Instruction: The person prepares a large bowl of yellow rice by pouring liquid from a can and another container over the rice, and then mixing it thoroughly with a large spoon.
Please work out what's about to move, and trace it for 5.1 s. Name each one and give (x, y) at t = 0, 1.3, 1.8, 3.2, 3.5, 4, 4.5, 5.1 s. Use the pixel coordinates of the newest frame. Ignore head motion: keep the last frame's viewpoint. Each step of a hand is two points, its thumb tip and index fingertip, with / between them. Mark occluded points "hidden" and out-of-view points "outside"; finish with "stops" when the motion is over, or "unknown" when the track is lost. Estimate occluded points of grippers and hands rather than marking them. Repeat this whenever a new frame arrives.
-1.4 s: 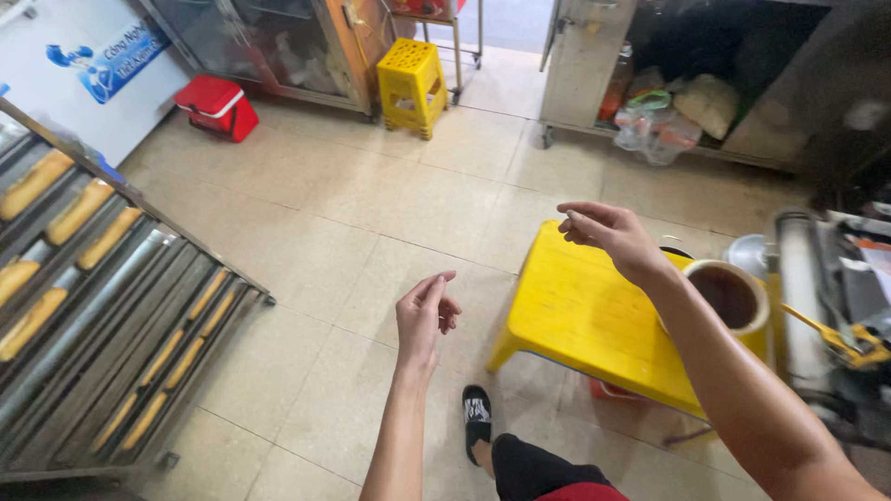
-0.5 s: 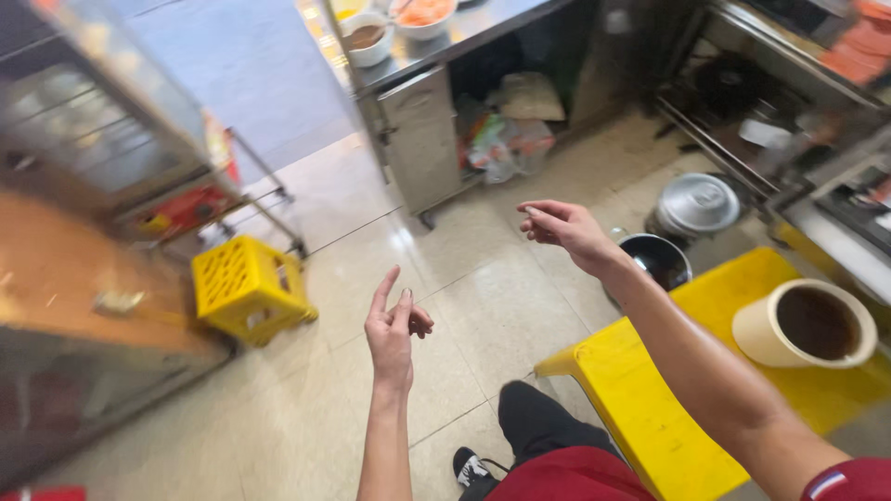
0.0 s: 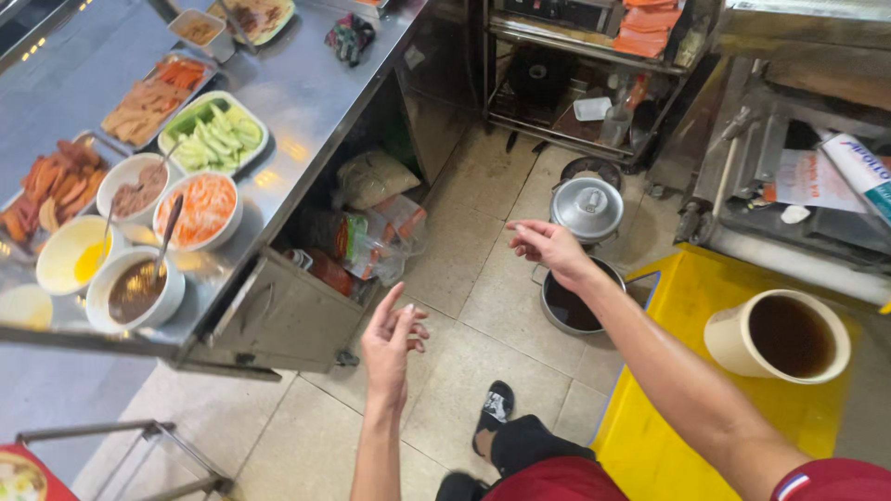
rectangular metal container of oil: hidden hidden (590, 73) (602, 73) (590, 75) (568, 106) (586, 155) (671, 287)
left hand: (411, 309)/(402, 284) (547, 120)/(551, 117) (565, 112)/(571, 110) (542, 111)/(546, 113) (537, 112)/(542, 110) (525, 130)/(529, 129) (540, 150)/(546, 151) (650, 253)/(656, 258)
right hand: (519, 229)/(508, 227) (582, 131)/(579, 132) (604, 92)/(602, 92) (612, 83)/(611, 89) (605, 81)/(603, 84) (582, 123)/(577, 124) (597, 179)/(599, 177) (682, 324)/(675, 322)

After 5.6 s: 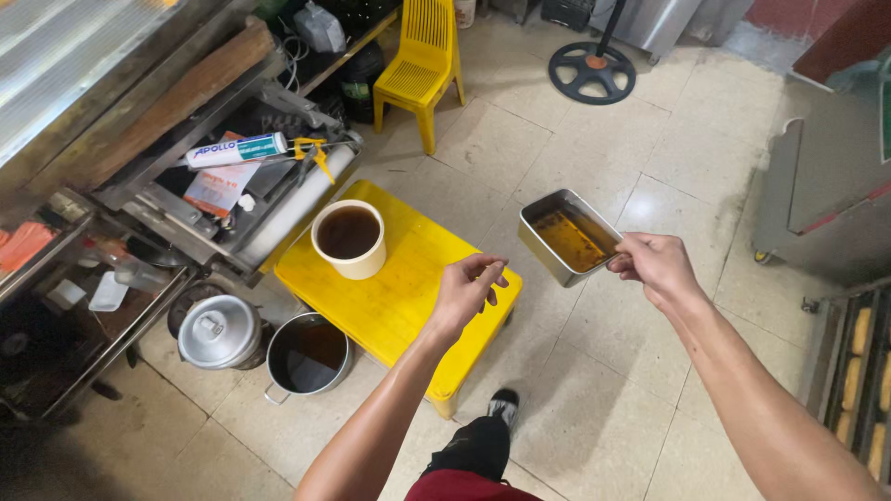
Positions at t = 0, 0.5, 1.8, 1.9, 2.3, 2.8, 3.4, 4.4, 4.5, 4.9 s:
rectangular metal container of oil: (569, 237) (593, 84) outside outside outside outside stops
red plastic box lid: (381, 339) (381, 339) (381, 339) (381, 339) (381, 339) (381, 339) (381, 339) (368, 299) (367, 296) (363, 281)
left hand: (499, 268)/(506, 265) (531, 110)/(535, 114) outside outside outside outside (459, 87)/(446, 100) (413, 246)/(409, 254) (410, 252)/(406, 259) (382, 270)/(381, 286)
right hand: (620, 244)/(610, 243) (630, 93)/(622, 98) outside outside outside outside (334, 65)/(334, 75) (356, 263)/(357, 268) (352, 266)/(352, 270) (381, 237)/(375, 239)

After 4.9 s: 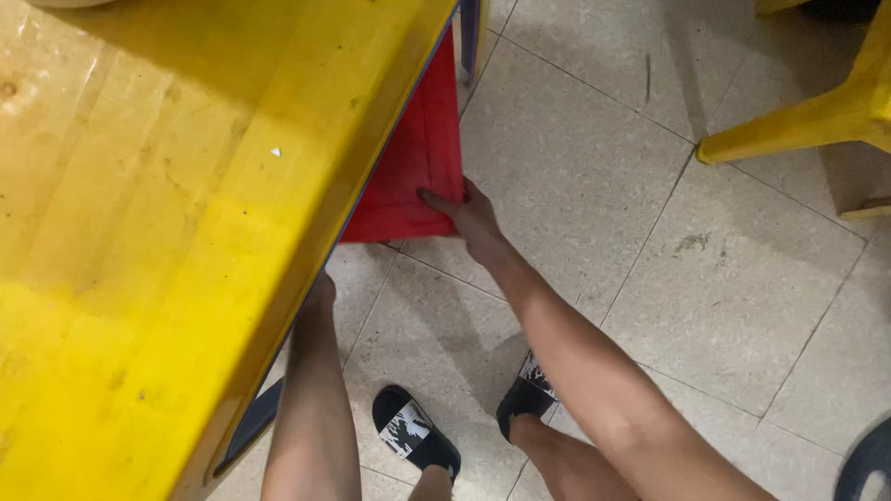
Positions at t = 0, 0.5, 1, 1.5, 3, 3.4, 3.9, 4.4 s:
red plastic box lid: (406, 153) (529, 247) (238, 327) (19, 198) hidden hidden hidden hidden
white plastic rice spoon: hidden hidden (527, 222) (485, 213) hidden hidden outside outside
small yellow plastic chair: (821, 104) (821, 104) (821, 104) (821, 104) (821, 104) (821, 104) outside outside
left hand: (323, 215)/(318, 209) (542, 376)/(479, 341) outside unknown
right hand: (426, 192)/(441, 173) (643, 311)/(630, 270) (530, 392)/(497, 344) (481, 263)/(493, 260) unknown

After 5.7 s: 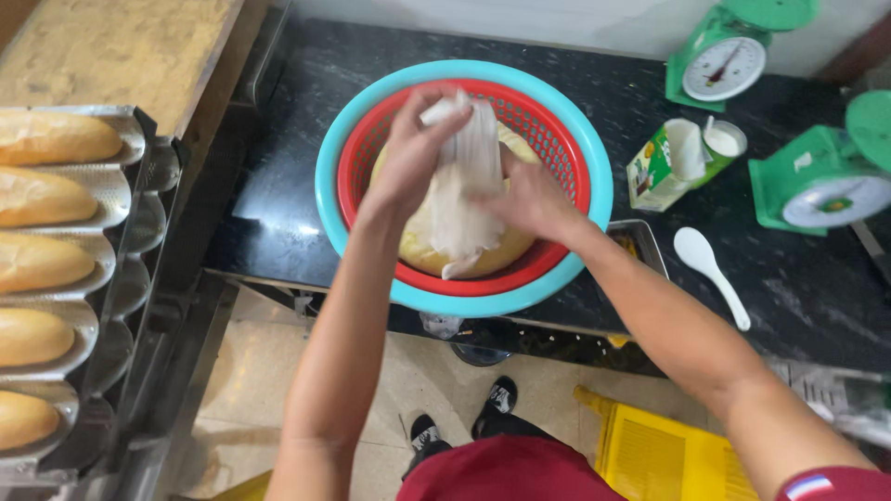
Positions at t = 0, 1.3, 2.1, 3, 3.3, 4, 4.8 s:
white mesh cloth: (462, 181) (483, 167) (467, 181) (470, 170) (498, 216) (480, 201) (473, 201)
left hand: (460, 117)/(451, 98) (355, 117)/(354, 115) (342, 244)/(336, 238) (456, 202)/(451, 193) (563, 307)/(603, 286) (585, 197)/(555, 177) (578, 155)/(565, 147)
right hand: (473, 204)/(486, 147) (511, 110)/(551, 110) (609, 35)/(620, 20) (642, 215)/(651, 210) (662, 269)/(655, 268) (667, 277)/(656, 271) (641, 236)/(644, 225)

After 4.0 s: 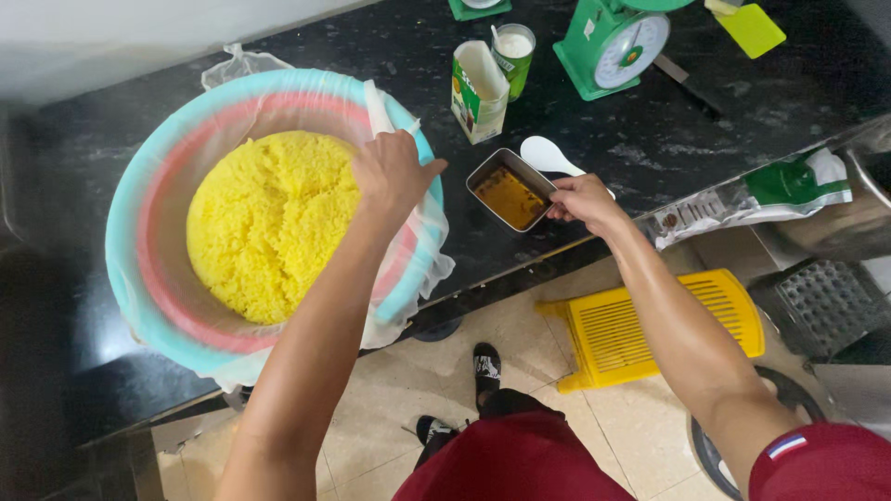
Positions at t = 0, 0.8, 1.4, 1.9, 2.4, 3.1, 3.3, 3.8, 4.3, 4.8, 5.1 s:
rectangular metal container of oil: (511, 191) (516, 213) stops
white mesh cloth: (334, 237) (324, 244) (307, 254) stops
green and white condensed milk carton: (479, 90) (479, 90) (479, 90) (479, 90) (450, 113) (452, 68) (391, 102) (220, 233) (212, 194) (211, 204) (207, 209)
left hand: (441, 166)/(404, 161) (412, 130)/(396, 127) (257, 210)/(264, 212) (264, 223)/(260, 232) (266, 236)/(259, 241) (293, 265)/(269, 241) (344, 223)/(293, 170) (346, 204)/(299, 150) (112, 235)/(122, 235) (116, 221)/(160, 231) (117, 219)/(166, 231)
right hand: (552, 195)/(542, 193) (510, 178)/(508, 165) (463, 142)/(460, 139) (455, 130)/(473, 117) (457, 137)/(485, 63) (462, 102)/(468, 60) (440, 126)/(431, 60) (363, 192)/(315, 117) (350, 144)/(300, 88) (348, 144)/(293, 96) (339, 150)/(288, 100)

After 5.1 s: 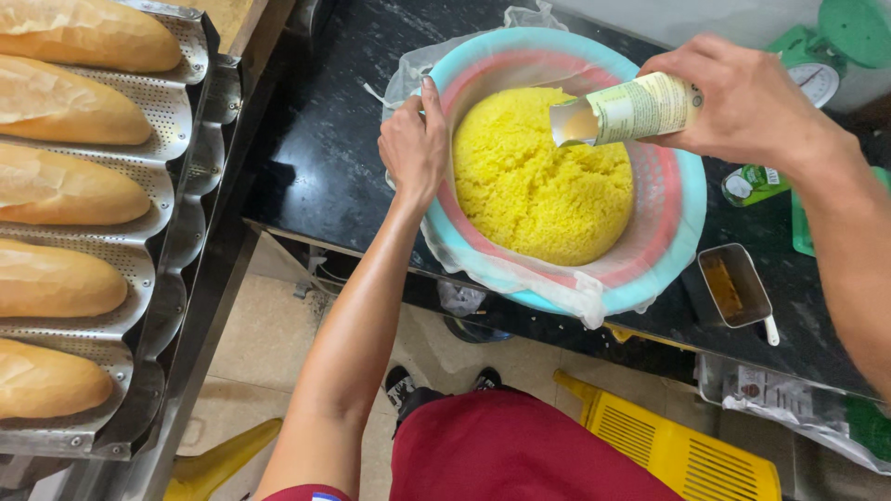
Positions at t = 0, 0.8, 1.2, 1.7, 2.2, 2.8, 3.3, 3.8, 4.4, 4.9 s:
green and white condensed milk carton: (625, 113) (607, 57) (684, 57) (760, 153) (650, 122) (731, 115) (715, 94) (711, 133) (733, 123) (649, 146)
left hand: (429, 82)/(430, 114) (431, 88)/(429, 112) (437, 95)/(433, 125) (439, 101)/(435, 132) (429, 96)/(437, 121) (435, 99)/(440, 127) (440, 99)/(444, 129) (441, 101)/(444, 129) (441, 103)/(445, 129) (441, 103)/(450, 125)
right hand: (645, 138)/(646, 76) (617, 95)/(631, 41) (689, 96)/(704, 50) (756, 193)/(771, 131) (637, 163)/(647, 101) (734, 152)/(743, 98) (696, 138)/(726, 84) (710, 171)/(712, 111) (737, 148)/(742, 110) (642, 173)/(639, 117)

